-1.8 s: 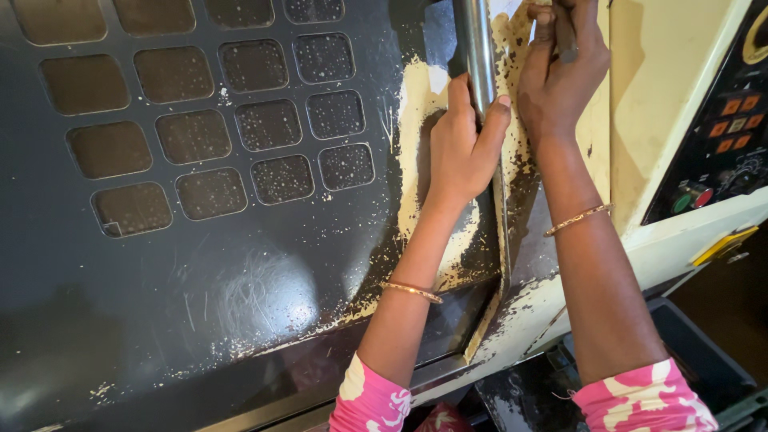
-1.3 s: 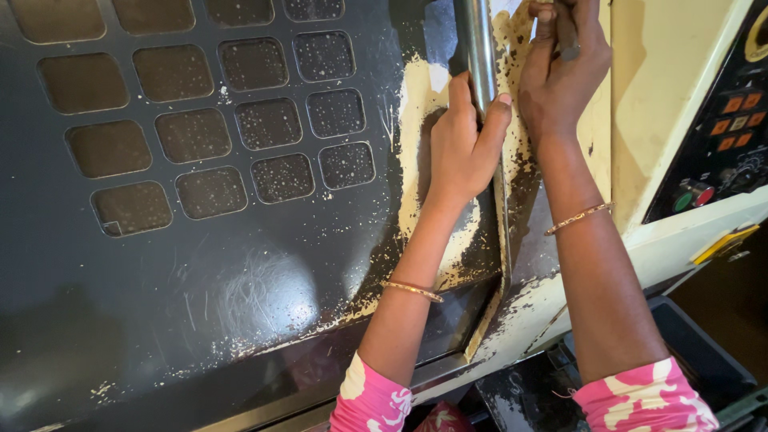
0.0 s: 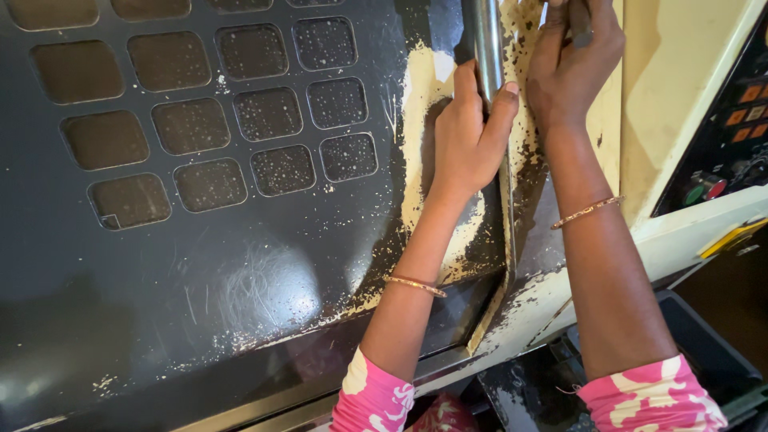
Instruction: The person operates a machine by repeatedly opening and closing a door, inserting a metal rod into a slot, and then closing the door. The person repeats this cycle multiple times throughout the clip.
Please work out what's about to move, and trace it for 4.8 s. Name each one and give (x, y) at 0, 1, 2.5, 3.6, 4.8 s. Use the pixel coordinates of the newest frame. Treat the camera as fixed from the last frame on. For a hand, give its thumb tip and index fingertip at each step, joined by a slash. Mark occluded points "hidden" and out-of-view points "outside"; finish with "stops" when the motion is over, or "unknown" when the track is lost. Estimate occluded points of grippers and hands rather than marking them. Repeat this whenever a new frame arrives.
right hand: outside (564, 10)/outside outside/(565, 3) (566, 0)/outside (558, 4)/(562, 6)

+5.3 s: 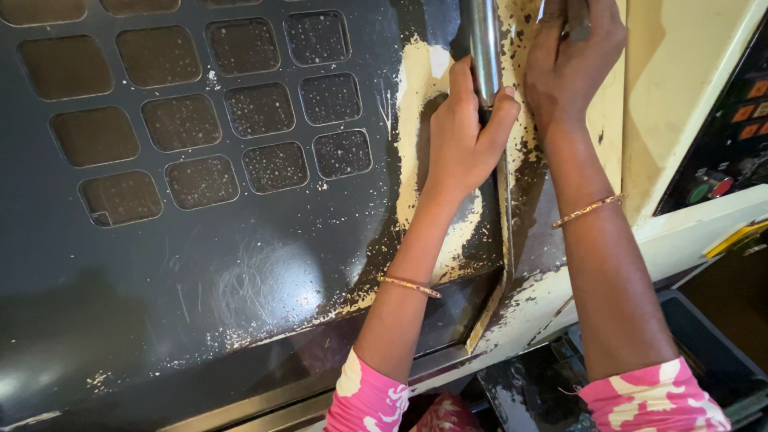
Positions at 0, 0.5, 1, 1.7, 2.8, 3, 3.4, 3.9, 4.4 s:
dull brown metal rod: (578, 17) (587, 7) outside outside outside outside (590, 2) stops
left hand: (510, 92)/(484, 60) (515, 87)/(491, 56) (519, 87)/(496, 58) (527, 82)/(503, 51) (522, 88)/(498, 60) (522, 89)/(497, 60) stops

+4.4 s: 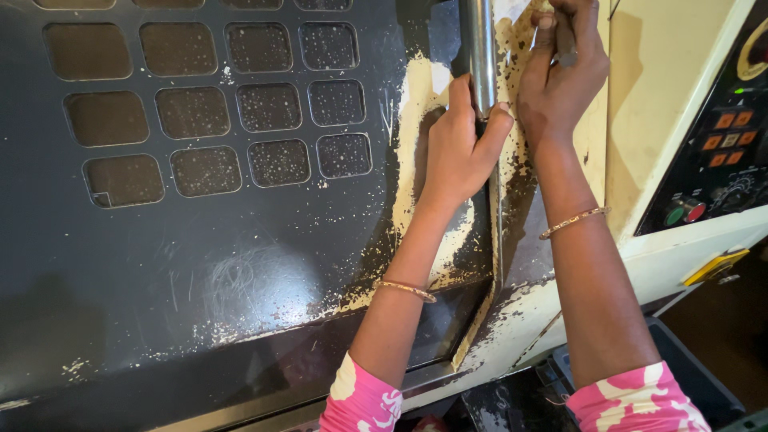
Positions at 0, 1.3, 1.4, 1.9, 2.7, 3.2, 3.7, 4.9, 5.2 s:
dull brown metal rod: (565, 30) (566, 29) (566, 29) (568, 28) (566, 24) (567, 27) (565, 30) (561, 43) (581, 42)
left hand: (504, 105)/(480, 78) (504, 107)/(480, 79) (504, 107)/(482, 80) (505, 106)/(482, 79) (504, 106)/(481, 79) (506, 108)/(481, 80) (505, 110)/(483, 83) (542, 250)/(497, 190) (539, 298)/(506, 230)
right hand: (552, 14)/outside (552, 13)/(556, 2) (552, 15)/(556, 4) (553, 10)/(560, 2) (554, 13)/(559, 2) (556, 13)/(560, 2) (553, 17)/(557, 7) (549, 22)/(549, 17) (567, 26)/(565, 19)

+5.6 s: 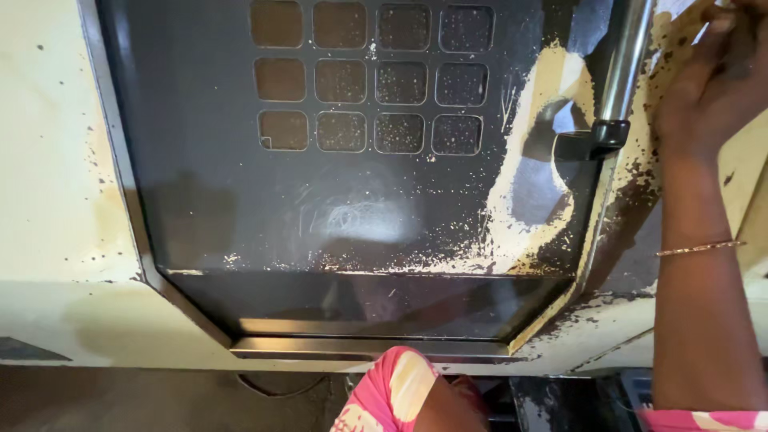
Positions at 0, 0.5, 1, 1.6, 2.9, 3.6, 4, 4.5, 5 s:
dull brown metal rod: (744, 36) (725, 40) (691, 39) (697, 45) (705, 49) (700, 48) stops
left hand: (587, 359)/(584, 287) (637, 322)/(669, 265) (599, 173)/(554, 107) (590, 173)/(564, 105) (579, 174)/(560, 108) stops
right hand: (723, 23)/(724, 2) (715, 11)/outside (678, 17)/(684, 0) (684, 12)/outside (690, 17)/(691, 23) (684, 15)/(689, 5) stops

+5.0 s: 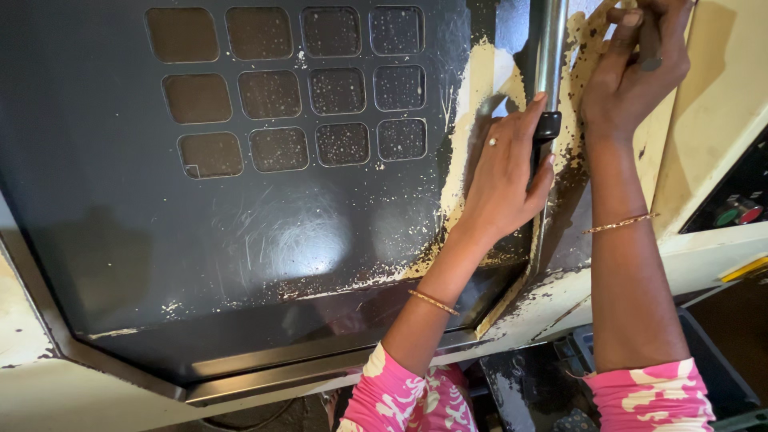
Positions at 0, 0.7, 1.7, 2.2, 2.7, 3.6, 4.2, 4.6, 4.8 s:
dark sliding machine door with window grid and handle: (342, 143) (342, 143) (342, 143) (342, 143) (342, 143) (240, 151) (130, 160) (126, 125) (132, 118)
dull brown metal rod: (649, 35) (653, 36) (654, 33) (651, 37) (651, 33) (706, 29) (370, 108) (297, 129) (280, 118)
left hand: (549, 159)/(537, 94) (549, 161)/(538, 97) (550, 159)/(539, 95) (547, 158)/(537, 94) (547, 153)/(536, 93) (481, 152)/(443, 125) (239, 161)/(171, 139) (160, 158)/(63, 137) (160, 160)/(48, 124)
right hand: (636, 5)/outside (640, 11)/(641, 4) (645, 6)/outside (641, 4)/outside outside (693, 9)/outside (361, 106)/(356, 105) (291, 137)/(291, 135) (276, 124)/(284, 131)

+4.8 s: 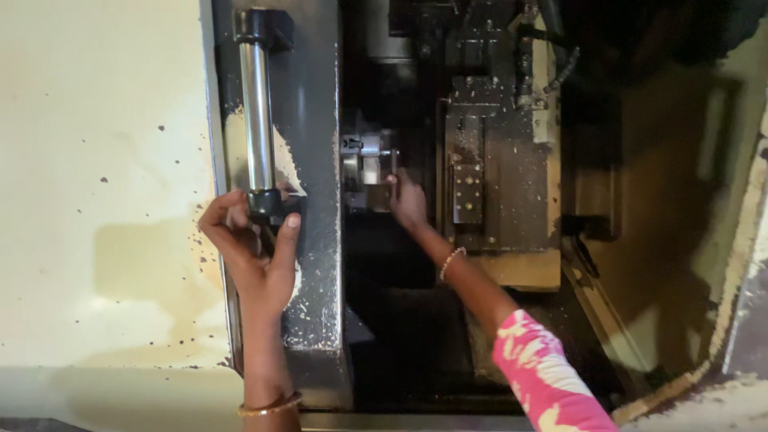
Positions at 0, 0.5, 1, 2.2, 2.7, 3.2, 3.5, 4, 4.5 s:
dark sliding machine door with window grid and handle: (284, 186) (289, 192) (289, 185) (288, 186) (286, 189) (287, 187) (285, 187) (280, 184) (270, 176)
dull brown metal rod: (394, 175) (410, 188) (414, 169) (433, 158) (415, 155) (413, 150) (411, 159) stops
metal rod with shiny machined tip: (389, 152) (389, 152) (396, 153) hidden (415, 157) (417, 150) (415, 158) (418, 150) (416, 152)
right hand: (389, 180)/(396, 186) (402, 196)/(401, 185) (390, 154)/(391, 159) (429, 144)/(417, 146) (422, 139)/(410, 145) (428, 136)/(416, 138) (423, 146)/(411, 149) (419, 144)/(410, 145) (414, 146)/(405, 147)

